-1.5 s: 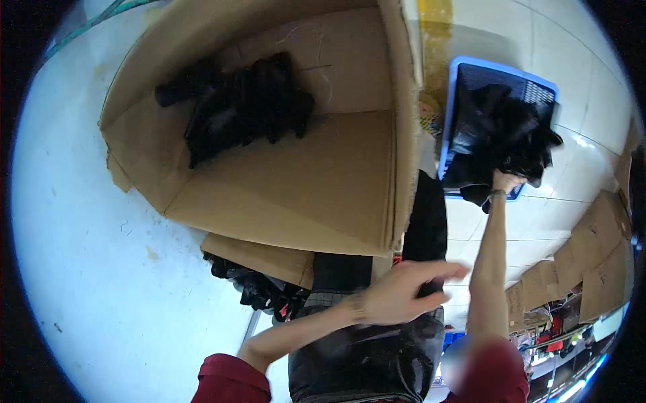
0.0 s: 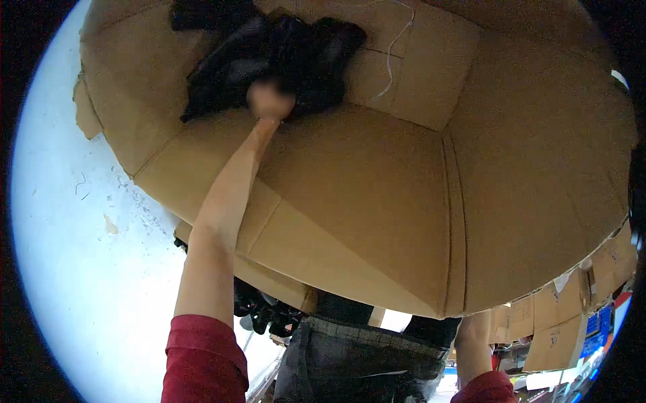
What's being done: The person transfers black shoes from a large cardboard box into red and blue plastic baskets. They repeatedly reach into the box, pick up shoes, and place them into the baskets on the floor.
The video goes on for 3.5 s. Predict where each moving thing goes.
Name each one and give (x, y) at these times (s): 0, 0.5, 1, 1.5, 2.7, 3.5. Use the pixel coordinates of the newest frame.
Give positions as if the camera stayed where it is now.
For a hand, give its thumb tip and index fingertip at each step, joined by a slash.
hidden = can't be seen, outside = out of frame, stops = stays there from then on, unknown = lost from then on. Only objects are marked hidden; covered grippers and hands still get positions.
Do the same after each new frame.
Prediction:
stack of glossy black shoes: (298, 62) (362, 66) (347, 63) (347, 63) (334, 74) (564, 293)
left hand: (288, 99)/(274, 82) (348, 111)/(337, 85) (243, 68)/(240, 52) (257, 86)/(258, 59) (303, 108)/(303, 84) (558, 305)/(593, 281)
right hand: (487, 282)/(488, 278) (570, 335)/(589, 302) (384, 100)/(414, 68) (350, 75)/(393, 62) (352, 105)/(365, 94) (516, 305)/(529, 295)

